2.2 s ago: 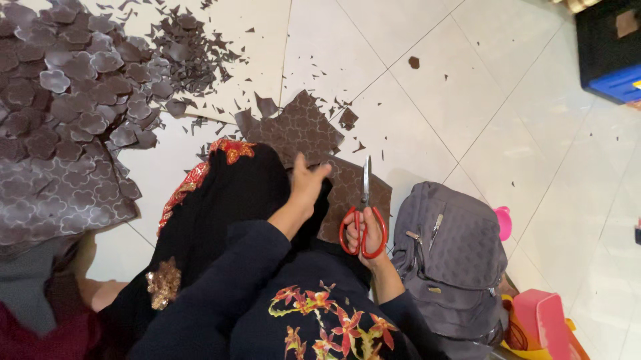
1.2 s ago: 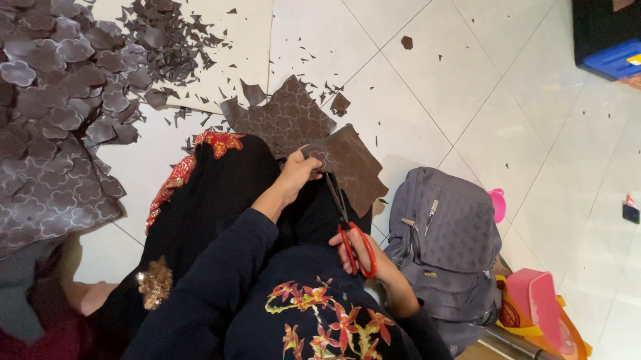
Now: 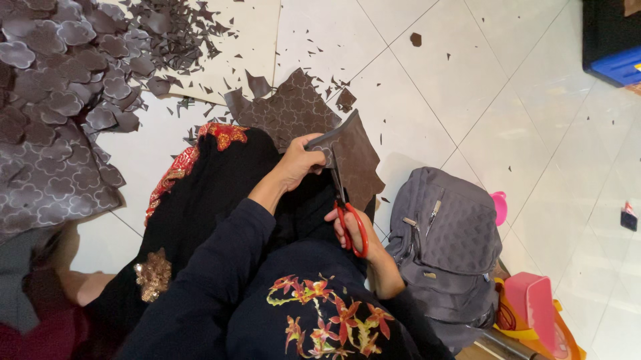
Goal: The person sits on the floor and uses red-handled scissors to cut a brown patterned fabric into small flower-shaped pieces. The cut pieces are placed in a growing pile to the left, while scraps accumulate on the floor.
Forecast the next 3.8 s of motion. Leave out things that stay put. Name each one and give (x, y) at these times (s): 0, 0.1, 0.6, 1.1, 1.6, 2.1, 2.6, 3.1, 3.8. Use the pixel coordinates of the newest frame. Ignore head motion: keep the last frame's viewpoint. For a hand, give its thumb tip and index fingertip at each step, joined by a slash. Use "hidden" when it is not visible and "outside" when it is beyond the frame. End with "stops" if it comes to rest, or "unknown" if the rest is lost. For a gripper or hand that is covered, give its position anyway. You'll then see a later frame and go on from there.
red-handled scissors: (344, 204) (344, 204) (345, 202) (345, 202) (343, 200) (343, 200) (345, 198) (343, 196) (350, 191)
brown patterned fabric sheet: (354, 157) (354, 157) (354, 153) (355, 153) (355, 153) (356, 153) (359, 155) (359, 155) (368, 160)
left hand: (327, 158)/(335, 143) (327, 159)/(335, 144) (327, 159)/(335, 143) (327, 159)/(335, 142) (326, 164)/(332, 119) (324, 164)/(333, 121) (326, 170)/(336, 123) (327, 166)/(337, 126) (332, 162)/(337, 139)
right hand: (350, 212)/(329, 219) (350, 212)/(330, 219) (356, 214)/(334, 223) (355, 212)/(335, 224) (356, 210)/(332, 220) (355, 211)/(336, 223) (358, 208)/(333, 220) (354, 206)/(339, 222) (358, 196)/(338, 213)

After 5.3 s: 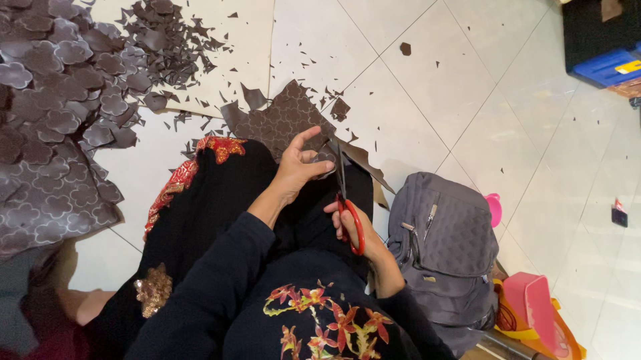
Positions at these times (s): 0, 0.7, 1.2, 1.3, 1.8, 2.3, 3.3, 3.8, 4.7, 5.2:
right hand: (343, 209)/(330, 210) (350, 212)/(333, 214) (352, 213)/(341, 219) (351, 212)/(339, 218) (347, 209)/(336, 218) (351, 208)/(340, 211) (348, 211)/(332, 210) (351, 211)/(334, 213) (352, 214)/(340, 218) (348, 211)/(332, 215)

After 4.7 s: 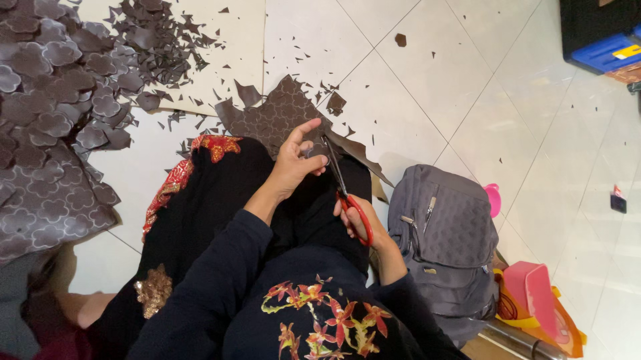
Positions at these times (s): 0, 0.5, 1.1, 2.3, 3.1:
left hand: (326, 161)/(319, 121) (326, 161)/(320, 123) (328, 161)/(323, 125) (329, 156)/(327, 155) (328, 155)/(325, 159)

